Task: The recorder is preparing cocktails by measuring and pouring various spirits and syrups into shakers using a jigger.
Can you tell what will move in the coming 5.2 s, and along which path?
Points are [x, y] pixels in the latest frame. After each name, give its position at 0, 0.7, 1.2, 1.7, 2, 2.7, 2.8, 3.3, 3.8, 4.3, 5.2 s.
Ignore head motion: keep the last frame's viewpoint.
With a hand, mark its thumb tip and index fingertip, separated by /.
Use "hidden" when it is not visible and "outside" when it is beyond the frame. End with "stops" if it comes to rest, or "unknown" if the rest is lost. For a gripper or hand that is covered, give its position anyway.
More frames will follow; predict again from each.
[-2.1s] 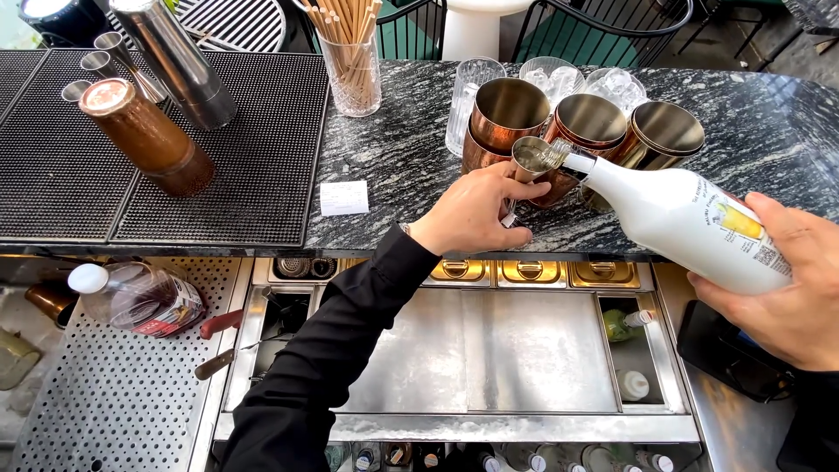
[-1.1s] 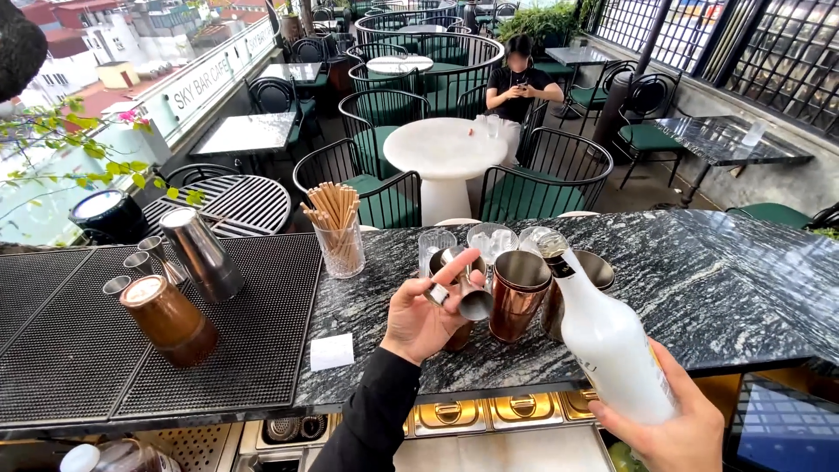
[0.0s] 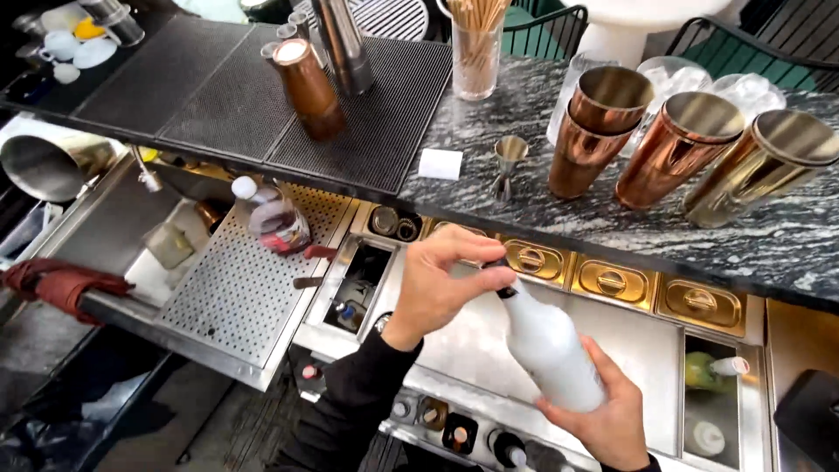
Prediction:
white rum bottle: [548, 346] outside outside [466, 464] [487, 455] [494, 432] stops
steel jigger: [507, 165] [507, 165] [507, 165] [507, 165] [507, 165] [507, 165] [507, 165] [532, 180] [538, 197] [577, 172] [585, 100]
plastic squeeze bottle: [705, 438] [705, 438] [705, 438] [705, 438] [705, 438] [702, 453] [708, 430] [699, 275] [686, 169] [747, 134] [823, 184]
dark bottle with white cap: [509, 448] [509, 448] [509, 448] [518, 465] [530, 469] [532, 441] stops
dark rum bottle cap: [496, 266] outside outside [451, 461] [484, 459] [502, 439] [502, 439] [502, 439] hidden hidden hidden
left hand: [497, 272]/[498, 247] [329, 461]/[385, 426] outside [474, 446]/[467, 466] [503, 447]/[494, 458] [473, 338]/[470, 330] [482, 251]/[482, 240] [533, 210]/[543, 200] [519, 222]/[533, 222] [561, 202]/[576, 198] [575, 85]/[608, 82]
right hand: [538, 402]/[575, 336] outside outside [516, 467]/[531, 465] [522, 469]/[536, 467] [684, 457]/[712, 440] [703, 437]/[735, 423] [652, 300]/[713, 246] [672, 186]/[635, 144] [744, 153]/[695, 105] [781, 212]/[837, 162]

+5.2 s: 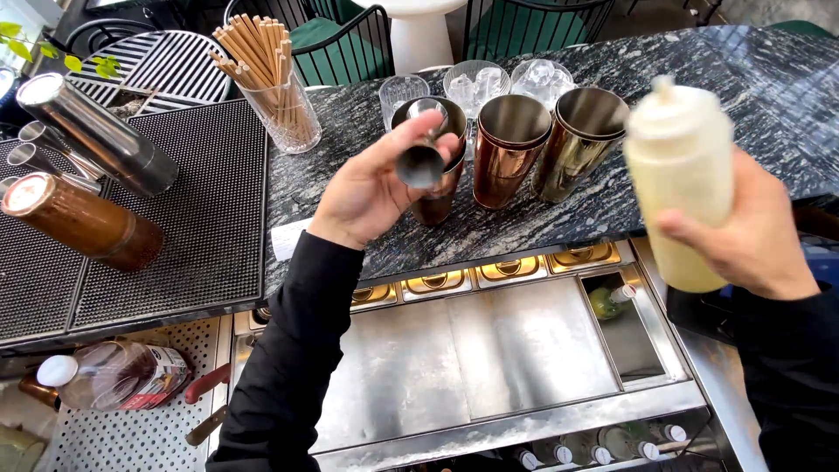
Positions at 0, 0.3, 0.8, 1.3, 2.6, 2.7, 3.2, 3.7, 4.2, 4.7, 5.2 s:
steel jigger: [422, 147] [385, 146] [345, 226] [344, 225] [344, 225] [344, 225] [344, 225] [344, 225] [344, 225] [375, 223] [452, 217]
plastic squeeze bottle: [682, 186] [685, 303] [639, 354] hidden [623, 356] stops
Bacardi bottle of yellow juice: [607, 302] [607, 302] [607, 302] [596, 321] [454, 464] [449, 444] [462, 339] [462, 332] [453, 319] [534, 268] [601, 237]
white Bacardi screw cap: [625, 292] [625, 292] [625, 292] [613, 311] [432, 379] [414, 329] [402, 264] [375, 279] [337, 266] [377, 260] [433, 260]
left hand: [405, 134]/[439, 115] [360, 143]/[389, 119] [362, 258]/[360, 249] [356, 441]/[350, 427] outside/[434, 403] outside/[390, 346] [382, 264]/[409, 248] [382, 275]/[377, 261] [357, 278]/[349, 265] [397, 264]/[401, 231] [452, 270]/[467, 230]
right hand: [653, 215]/[674, 142] [679, 306]/[695, 274] [621, 356]/[656, 342] [594, 309]/[608, 308] outside/[458, 425] outside/[434, 446] [468, 398]/[481, 316] [468, 384]/[487, 310] [459, 361]/[477, 294] [549, 310]/[569, 247] [641, 281]/[638, 213]

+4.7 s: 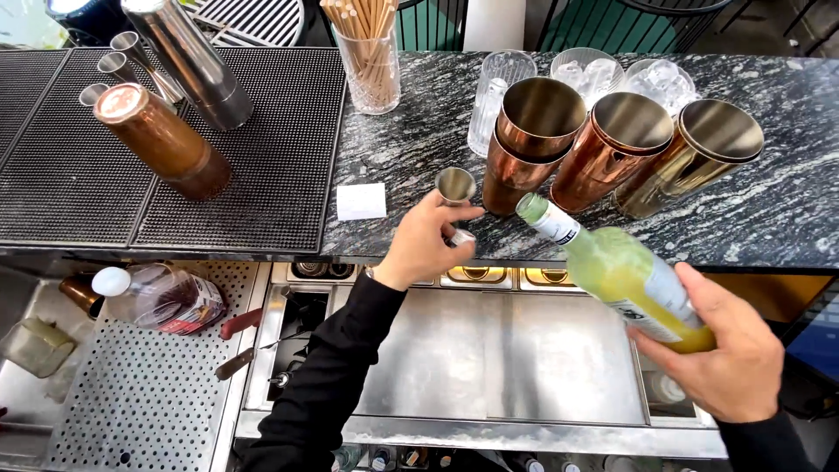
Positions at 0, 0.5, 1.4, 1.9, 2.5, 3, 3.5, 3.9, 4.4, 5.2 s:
steel jigger: [455, 197] [545, 206] [552, 198] [556, 194] [574, 155] [568, 136] [578, 159] [574, 176] [574, 177] [581, 147]
Bacardi bottle of yellow juice: [629, 279] [715, 258] [730, 251] [735, 246] [748, 227] [747, 209] [778, 229] [783, 239] [782, 234] [759, 211]
white Bacardi screw cap: [461, 239] [527, 251] [534, 248] [538, 244] [559, 218] [534, 138] [556, 226] [550, 233] [551, 235] [584, 212]
left hand: [471, 245]/[482, 210] [534, 263]/[559, 224] [541, 261]/[568, 218] [546, 256]/[576, 210] [567, 225]/[606, 170] [514, 124]/[590, 88] [560, 236]/[605, 181] [554, 247]/[593, 193] [556, 248]/[596, 196] [583, 221]/[634, 151]
right hand: [637, 328]/[682, 264] [752, 317]/[779, 241] [771, 308]/[808, 237] [782, 308]/[815, 225] [749, 289]/[815, 209] [724, 282]/[815, 198] outside/[797, 242] outside/[820, 251] [822, 304]/outside [752, 282]/[824, 188]

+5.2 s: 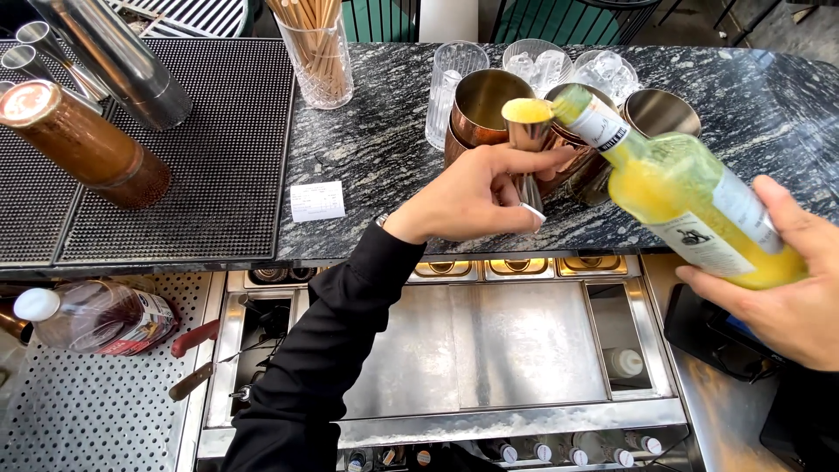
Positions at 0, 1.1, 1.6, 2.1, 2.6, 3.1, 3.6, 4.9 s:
steel jigger: [527, 147] [515, 172] [514, 176] [518, 178] [522, 165] [509, 133] [450, 194] [365, 198]
Bacardi bottle of yellow juice: [692, 203] [705, 221] [707, 221] [711, 223] [702, 215] [671, 200] [719, 293] outside
white Bacardi screw cap: [532, 214] [499, 236] [498, 238] [500, 241] [510, 230] [470, 137] [452, 244] [602, 443]
left hand: [532, 221]/[577, 151] [507, 248]/[542, 189] [505, 251]/[537, 193] [508, 254]/[541, 193] [519, 244]/[557, 179] [448, 124]/[529, 81] [459, 251]/[489, 203] [606, 414]/[627, 437]
right hand: [690, 270]/[747, 179] [747, 285]/[779, 189] [748, 286]/[774, 188] [753, 288]/[783, 188] [731, 287]/[775, 188] [649, 277]/[710, 189] [680, 358]/[717, 298] outside

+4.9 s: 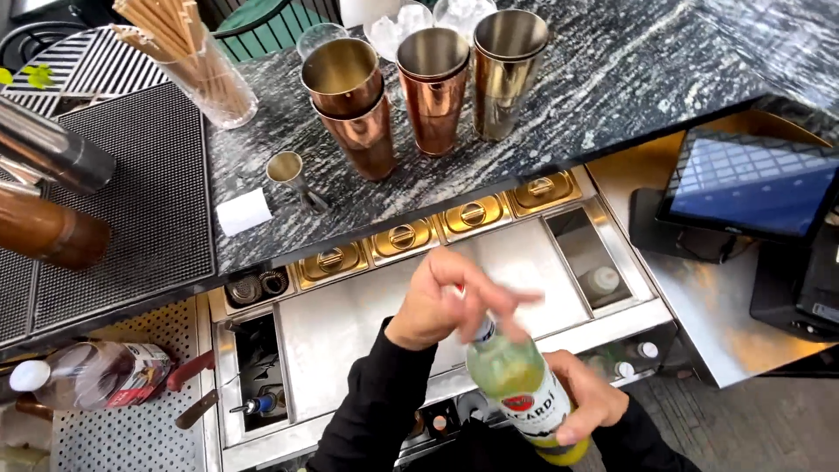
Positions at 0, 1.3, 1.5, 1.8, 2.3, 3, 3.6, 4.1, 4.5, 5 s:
Bacardi bottle of yellow juice: [520, 384] [591, 246] [569, 261] [577, 253] stops
clear Monin syrup bottle: hidden hidden hidden [543, 388] [543, 388] [543, 388] [586, 458] outside [404, 348] [415, 300]
white Bacardi screw cap: [480, 321] [598, 231] [580, 251] [592, 238] stops
white and red Monin cap: hidden hidden hidden [554, 388] [554, 388] [554, 388] [605, 410] [356, 468] [286, 347] [279, 259]
left hand: [474, 295]/[501, 310] [623, 227]/[604, 227] [604, 261]/[582, 255] [559, 295]/[544, 270] outside outside outside/[505, 448] [255, 434]/[306, 436] [221, 320]/[266, 346] [234, 239]/[272, 235]
right hand: [563, 437]/[507, 386] [657, 426]/[662, 413] [614, 426]/[619, 418] [571, 410]/[581, 369] [586, 368]/[598, 359] [587, 386]/[603, 365] [584, 439]/[605, 406] outside [438, 418]/[417, 335] [438, 329]/[431, 275]

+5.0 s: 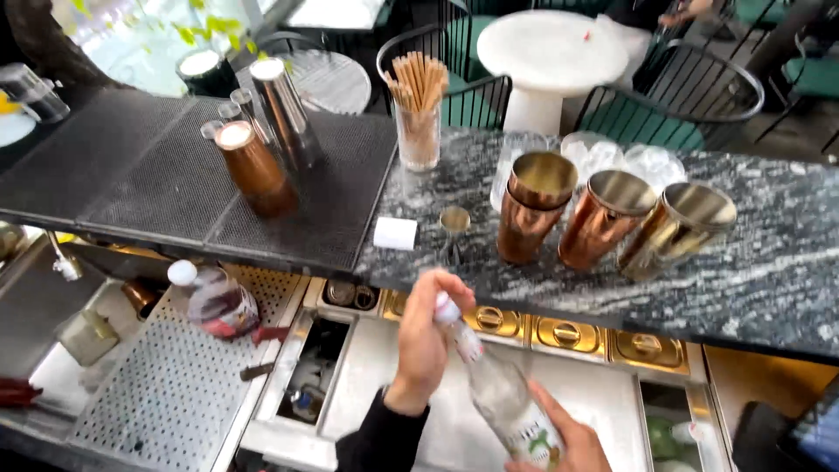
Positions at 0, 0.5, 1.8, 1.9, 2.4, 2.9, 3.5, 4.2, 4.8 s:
steel jigger: [454, 233] [454, 233] [463, 289] [485, 292] [542, 296] [552, 292] [555, 289] [556, 284] [554, 255]
clear Monin syrup bottle: [505, 397] [522, 366] [633, 356] [650, 352] [743, 349] [769, 348] [769, 343] [756, 339] [654, 324]
white and red Monin cap: [444, 308] [417, 270] [456, 325] [469, 331] [505, 332] [514, 326] [514, 324] [516, 318] [520, 295]
left hand: [425, 278]/[450, 288] [432, 275]/[426, 259] [469, 336]/[475, 309] [482, 345]/[492, 320] [515, 348]/[529, 324] [522, 342]/[537, 322] [526, 340]/[539, 318] [526, 335]/[540, 313] [535, 313]/[546, 289]
right hand: [519, 437]/[528, 382] [560, 425]/[566, 378] [643, 412]/[678, 337] [676, 408]/[698, 331] [807, 416]/[795, 322] outside outside [835, 381]/outside [650, 384]/[696, 308]

